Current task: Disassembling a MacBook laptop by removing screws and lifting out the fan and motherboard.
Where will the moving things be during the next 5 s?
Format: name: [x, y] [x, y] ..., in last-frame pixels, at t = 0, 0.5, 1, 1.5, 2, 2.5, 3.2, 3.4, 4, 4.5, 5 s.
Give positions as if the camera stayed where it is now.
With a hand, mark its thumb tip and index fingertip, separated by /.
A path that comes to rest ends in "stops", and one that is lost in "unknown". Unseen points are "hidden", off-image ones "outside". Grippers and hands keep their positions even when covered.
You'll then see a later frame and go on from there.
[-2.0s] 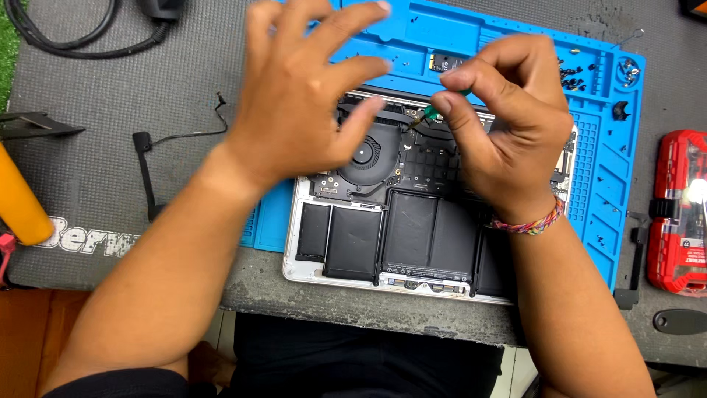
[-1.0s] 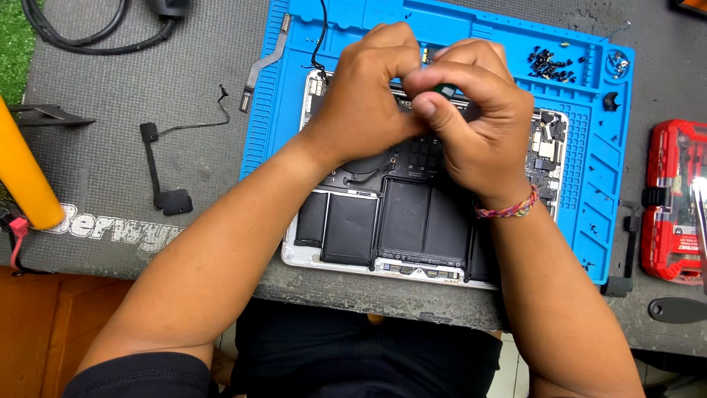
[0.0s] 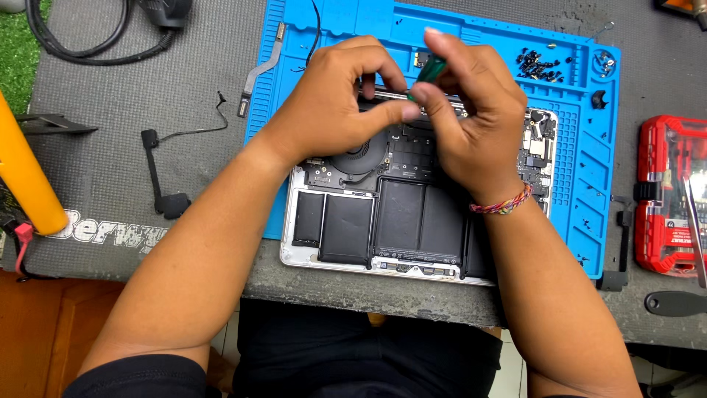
green-handled screwdriver: [426, 75] [472, 61] [442, 82] [443, 84] [424, 99] [370, 136] [360, 151] [357, 155] [356, 163] [367, 148] [358, 161]
left hand: [421, 117]/[403, 96] [400, 96]/[400, 100] [351, 112]/[354, 92] [315, 115]/[330, 90] [347, 178]/[351, 91] [343, 179]/[353, 94] [374, 179]/[390, 154] [368, 178]/[341, 175] [385, 200]/[341, 156] [374, 174]/[369, 166] [378, 182]/[341, 157]
right hand: [416, 82]/[430, 42] [493, 46]/[525, 9] [458, 68]/[480, 23] [458, 74]/[480, 26] [437, 93]/[452, 44] [376, 140]/[374, 102] [356, 157]/[348, 144] [355, 158]/[335, 140] [356, 178]/[349, 148] [373, 148]/[370, 106] [355, 178]/[352, 152]

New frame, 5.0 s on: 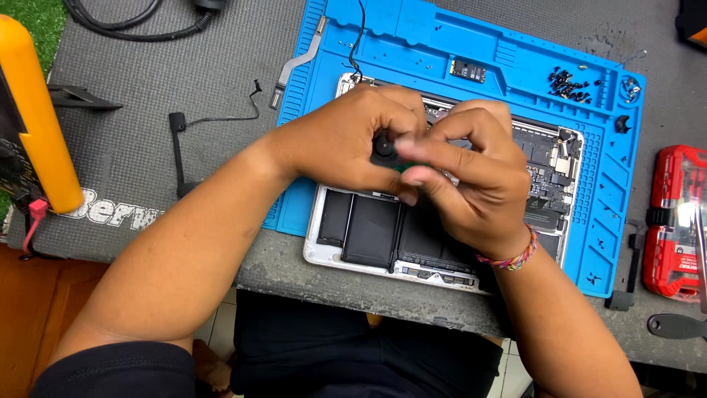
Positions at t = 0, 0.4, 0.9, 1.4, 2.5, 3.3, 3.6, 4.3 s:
green-handled screwdriver: [405, 167] [408, 155] [453, 124] [461, 119] [386, 42] [393, 70] stops
left hand: [424, 190]/[385, 161] [397, 196]/[394, 159] [389, 177]/[397, 157] [422, 134]/[419, 135] [372, 80]/[345, 70] [357, 92]/[352, 87] [355, 84]/[354, 87] [353, 81]/[349, 86]
right hand: [404, 184]/[401, 157] [402, 161]/[407, 133] [452, 123]/[491, 76] [457, 114]/[500, 73] [392, 174]/[401, 165] [402, 172]/[392, 171] [398, 181]/[345, 166] [382, 187]/[364, 174]

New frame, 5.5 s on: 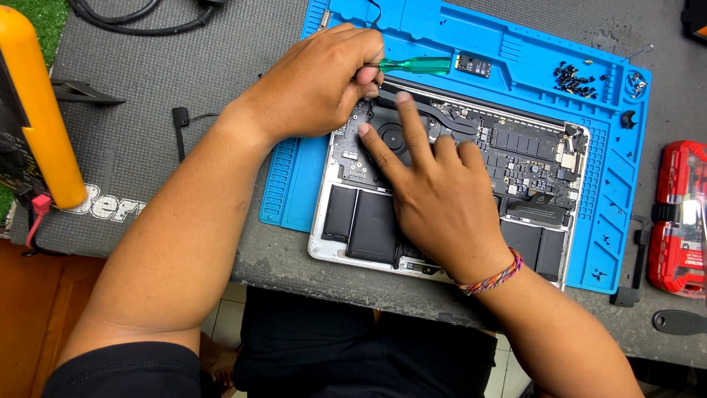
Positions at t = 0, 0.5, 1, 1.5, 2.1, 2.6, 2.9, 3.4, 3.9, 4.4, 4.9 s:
green-handled screwdriver: [399, 65] [398, 62] [397, 60] [398, 60] [396, 58] [392, 43] [366, 30] [371, 61] [374, 54] [375, 54] [372, 70]
small black I/O circuit board: [350, 151] [350, 151] [350, 151] [350, 151] [350, 151] [350, 151] [350, 151] [354, 138] stops
left hand: [356, 75]/[354, 80] [359, 81]/[353, 77] [360, 79]/[354, 75] [360, 77]/[354, 72] [357, 72]/[352, 71] [376, 67]/[352, 66] [345, 56]/[326, 53] [330, 75]/[330, 75] [344, 77]/[335, 69] [341, 93]/[338, 75] [333, 120]/[338, 91]
right hand: [405, 169]/[363, 125] [404, 174]/[363, 144] [409, 176]/[362, 141] [378, 181]/[397, 153] [391, 179]/[399, 180] [400, 174]/[406, 179] [398, 181]/[400, 181] [369, 188]/[378, 165] [373, 186]/[383, 167] [372, 187]/[388, 174] [372, 189]/[394, 171]

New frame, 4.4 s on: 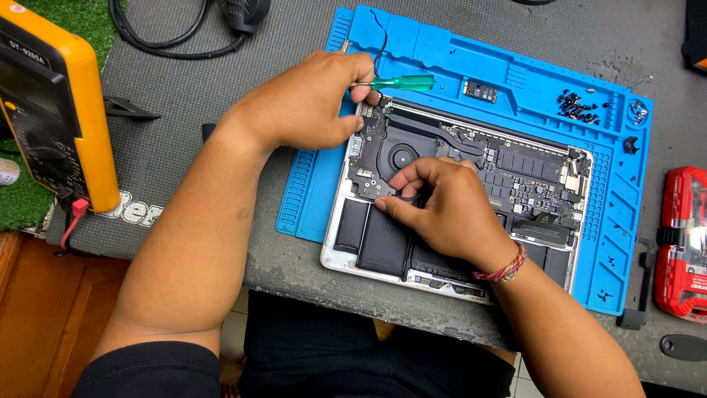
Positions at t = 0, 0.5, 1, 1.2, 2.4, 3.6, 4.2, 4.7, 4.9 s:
green-handled screwdriver: [386, 83] [382, 97] [372, 57] [369, 50] [349, 27] [261, 5] outside outside outside
small black I/O circuit board: [368, 156] [367, 157] [370, 153] [370, 154] [359, 149] [427, 87] [398, 15] outside outside
left hand: [353, 116]/[351, 100] [345, 140]/[351, 115] [356, 140]/[343, 95] [364, 125]/[350, 92] [357, 99]/[345, 70] outside outside outside/[316, 3] outside/[307, 25]
right hand: [379, 204]/[394, 192] [379, 205]/[400, 190] [377, 207]/[397, 193] [377, 206]/[397, 194] [370, 199]/[391, 185] [430, 153]/[442, 136] [409, 56]/[417, 51] [383, 16]/[391, 12] outside

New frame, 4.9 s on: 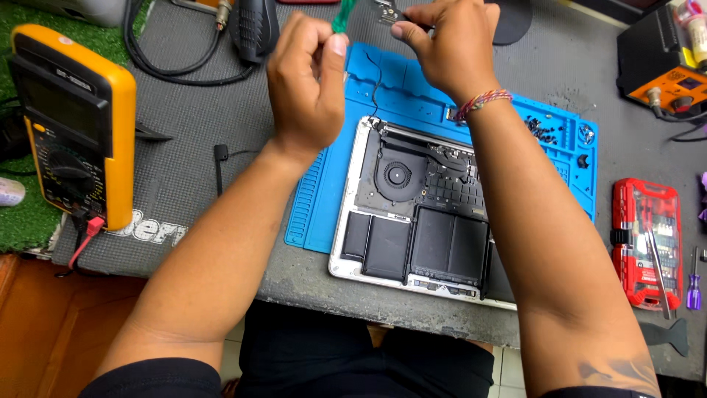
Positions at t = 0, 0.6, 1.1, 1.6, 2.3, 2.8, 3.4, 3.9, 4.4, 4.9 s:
green-handled screwdriver: [341, 20] [454, 119] [654, 170] [587, 168] [543, 170] [669, 155] [619, 145] [524, 166] [513, 156] [496, 112]
small black I/O circuit board: [388, 10] [396, 27] stops
left hand: [332, 37]/[335, 60] [419, 121]/[419, 127] [418, 183]/[400, 152] [424, 197]/[403, 153] [419, 188]/[401, 149] [394, 140]/[399, 125] [433, 131]/[444, 127] [499, 184]/[503, 157] [482, 162]/[483, 157] [432, 132]/[440, 124]
right hand: [389, 29]/[398, 23] [440, 134]/[446, 66] [630, 155]/[613, 138] [572, 154]/[562, 148] [535, 152]/[525, 146] [651, 139]/[635, 131] [660, 124]/[644, 117] [529, 160]/[538, 144] [510, 163]/[521, 146] [494, 110]/[503, 86]

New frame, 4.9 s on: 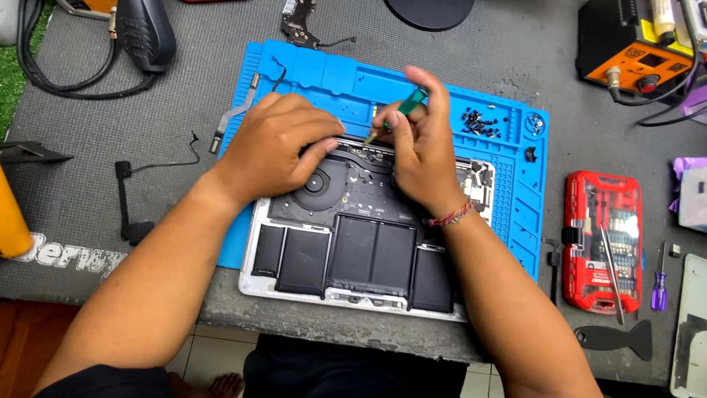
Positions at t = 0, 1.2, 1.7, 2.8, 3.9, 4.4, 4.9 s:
green-handled screwdriver: [398, 115] [367, 127] [376, 117] [374, 126] [371, 136] [378, 127] [378, 131]
left hand: [332, 141]/[342, 131] [346, 133]/[353, 122] [369, 132]/[381, 77] [385, 145]/[380, 139] [381, 147]/[361, 142] [383, 145]/[372, 138] [381, 148]/[369, 142]
right hand: [394, 114]/[403, 86] [351, 142]/[362, 102] [374, 122]/[366, 97] [379, 125]/[378, 96] [360, 148]/[360, 118] [378, 131]/[378, 109] [367, 136]/[370, 116]

